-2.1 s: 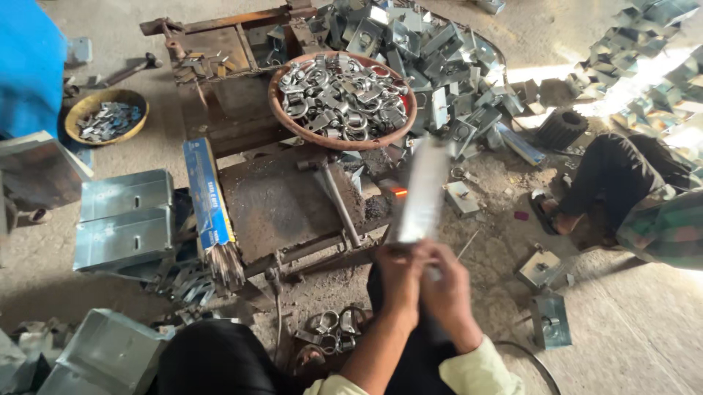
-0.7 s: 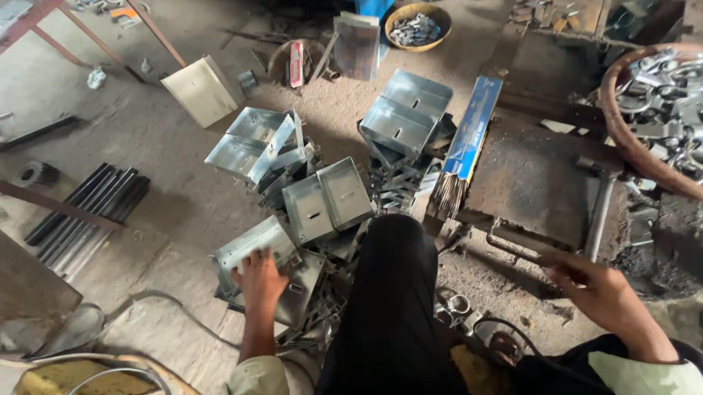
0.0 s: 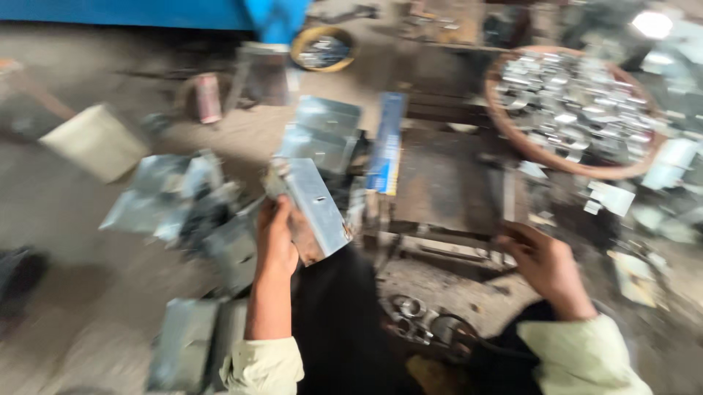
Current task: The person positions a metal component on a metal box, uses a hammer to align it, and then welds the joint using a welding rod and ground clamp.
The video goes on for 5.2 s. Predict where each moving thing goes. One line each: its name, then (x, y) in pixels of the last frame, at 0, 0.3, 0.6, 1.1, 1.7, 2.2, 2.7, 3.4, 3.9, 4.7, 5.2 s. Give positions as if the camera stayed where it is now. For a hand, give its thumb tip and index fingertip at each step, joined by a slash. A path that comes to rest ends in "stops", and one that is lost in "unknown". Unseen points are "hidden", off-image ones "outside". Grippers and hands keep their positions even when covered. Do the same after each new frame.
slotted galvanized metal box: (313, 208) (437, 225) (465, 220) (450, 214) (469, 219) (463, 219) (459, 218) (462, 221) (470, 217) stops
metal ring latch: hidden hidden hidden hidden (473, 210) (466, 203) (459, 224) (464, 228) (473, 226) (462, 230) (465, 230)
steel hammer: (509, 195) (509, 195) (509, 195) (509, 195) (509, 195) (509, 195) (509, 195) (521, 197) (535, 212) (569, 249) (555, 208)
left hand: (285, 198)/(287, 190) (465, 220)/(463, 204) (478, 208)/(479, 186) (433, 203)/(429, 170) (472, 213)/(470, 189) (463, 195)/(462, 191) (458, 259)/(464, 247) (455, 270)/(466, 252) (457, 261)/(472, 253) (449, 256)/(463, 258) (463, 260)/(466, 252)
right hand: (507, 241)/(504, 223) (514, 221)/(513, 198) (536, 136)/(558, 106) (530, 129)/(545, 122) (479, 202)/(473, 191) (470, 214)/(470, 206) (470, 220)/(470, 211) (515, 241)/(513, 236) (509, 290)/(522, 270) (524, 278)/(533, 264) (533, 236)/(550, 214)

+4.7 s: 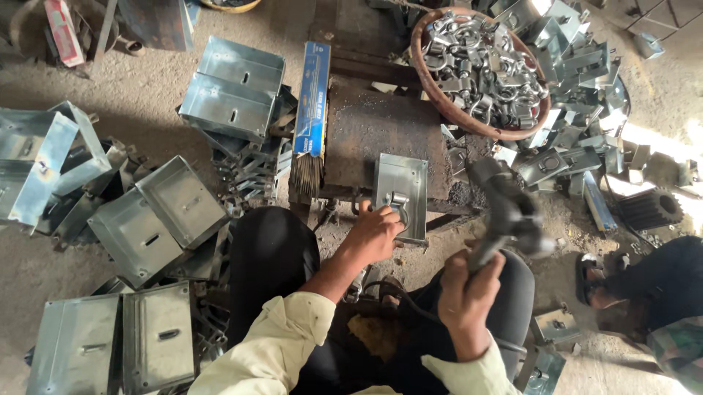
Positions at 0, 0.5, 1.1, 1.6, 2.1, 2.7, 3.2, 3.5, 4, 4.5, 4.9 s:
slotted galvanized metal box: (401, 196) (403, 197) (387, 144) (389, 144) (388, 143) (386, 144) (374, 146) (377, 150) (374, 144) (373, 147) (370, 150)
steel hammer: (500, 228) (482, 187) (477, 192) (449, 185) (414, 199) (441, 181) (430, 175) stops
red and black welding electrode holder with rod: hidden hidden hidden hidden hidden hidden hidden hidden (630, 337) (550, 215) (521, 212)
left hand: (384, 234)/(397, 235) (398, 237)/(400, 230) (392, 103)/(378, 125) (399, 104)/(383, 122) (398, 105)/(382, 126) (398, 104)/(382, 123) (369, 187)/(362, 192) (379, 154)/(370, 132) (373, 130)/(376, 129) (372, 135)/(383, 122) (374, 134)/(374, 128)
right hand: (460, 257)/(468, 243) (462, 214)/(477, 193) (461, 228)/(481, 204) (435, 229)/(444, 206) (420, 227)/(424, 207) (433, 185)/(438, 165) (598, 322)/(585, 315) (514, 352)/(486, 351) (602, 334)/(610, 325) (508, 231)/(568, 223) (482, 232)/(534, 220)

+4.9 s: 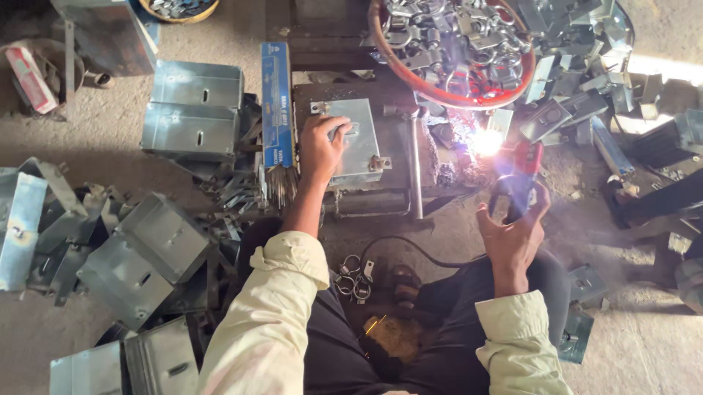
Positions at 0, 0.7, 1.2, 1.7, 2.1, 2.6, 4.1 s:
red and black welding electrode holder with rod: (521, 179) (443, 211) (434, 210) (433, 210) (433, 208) (437, 205) (611, 290)
right hand: (482, 207)/(536, 184) (409, 239)/(439, 211) (401, 238)/(429, 209) (400, 238)/(428, 208) (399, 236)/(428, 206) (405, 233)/(424, 209) (642, 306)/(611, 285)

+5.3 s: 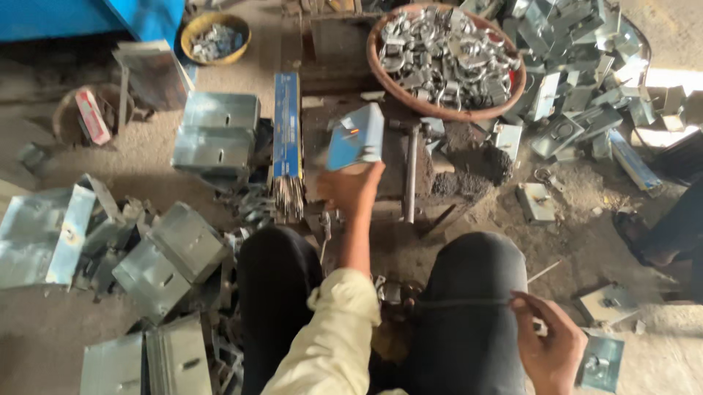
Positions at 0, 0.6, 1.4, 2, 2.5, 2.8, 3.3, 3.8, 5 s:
slotted galvanized metal box: (356, 139) (373, 191) (363, 151) stops
red and black welding electrode holder with rod: hidden hidden (540, 304) (441, 181) (456, 194) (443, 192) (442, 194) (446, 200) (436, 193)
left hand: (377, 159)/(328, 164) (332, 216)/(382, 212) (340, 180)/(325, 131) (315, 188)/(294, 163) (297, 183)/(288, 170) (297, 182)/(290, 169) (298, 181)/(292, 170) stops
right hand: (521, 301)/(520, 291) (392, 166)/(404, 104) (561, 309)/(526, 300) (410, 209)/(459, 175) (424, 228)/(471, 193) (416, 226)/(458, 190) (412, 227)/(454, 192) (422, 223)/(458, 196) (410, 228)/(449, 191)

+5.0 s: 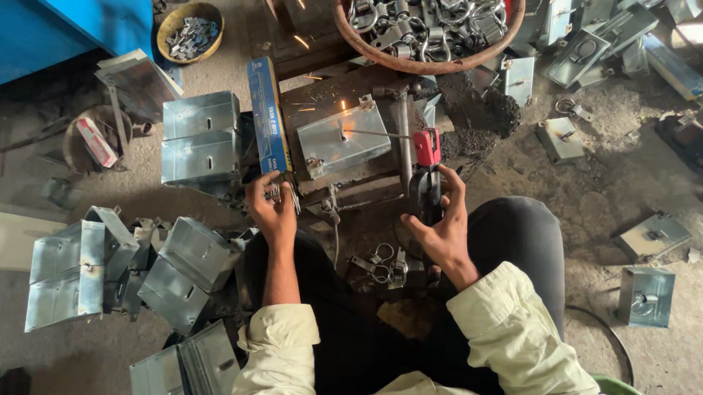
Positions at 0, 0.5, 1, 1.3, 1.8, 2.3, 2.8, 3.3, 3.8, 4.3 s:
red and black welding electrode holder with rod: (426, 172) (427, 171) (426, 170) (425, 169) (417, 181) (341, 220) (330, 208) (326, 206) (327, 203) (332, 200)
small dark welding glass: hidden hidden hidden hidden hidden (254, 186) (249, 157) (253, 162) (208, 190) (215, 191)
left hand: (288, 185)/(277, 174) (287, 182)/(277, 174) (284, 184)/(275, 173) (286, 185)/(276, 174) (283, 182)/(272, 173) (260, 184)/(250, 179) (260, 182)/(249, 176) (256, 186)/(245, 179) (248, 192)/(238, 186) (243, 195)/(234, 190)
right hand: (405, 216)/(440, 166) (401, 217)/(440, 165) (404, 217)/(441, 164) (405, 217)/(439, 163) (389, 228)/(430, 175) (366, 256)/(337, 228) (356, 245)/(328, 214) (356, 241)/(321, 209) (352, 243)/(323, 206) (362, 244)/(333, 207)

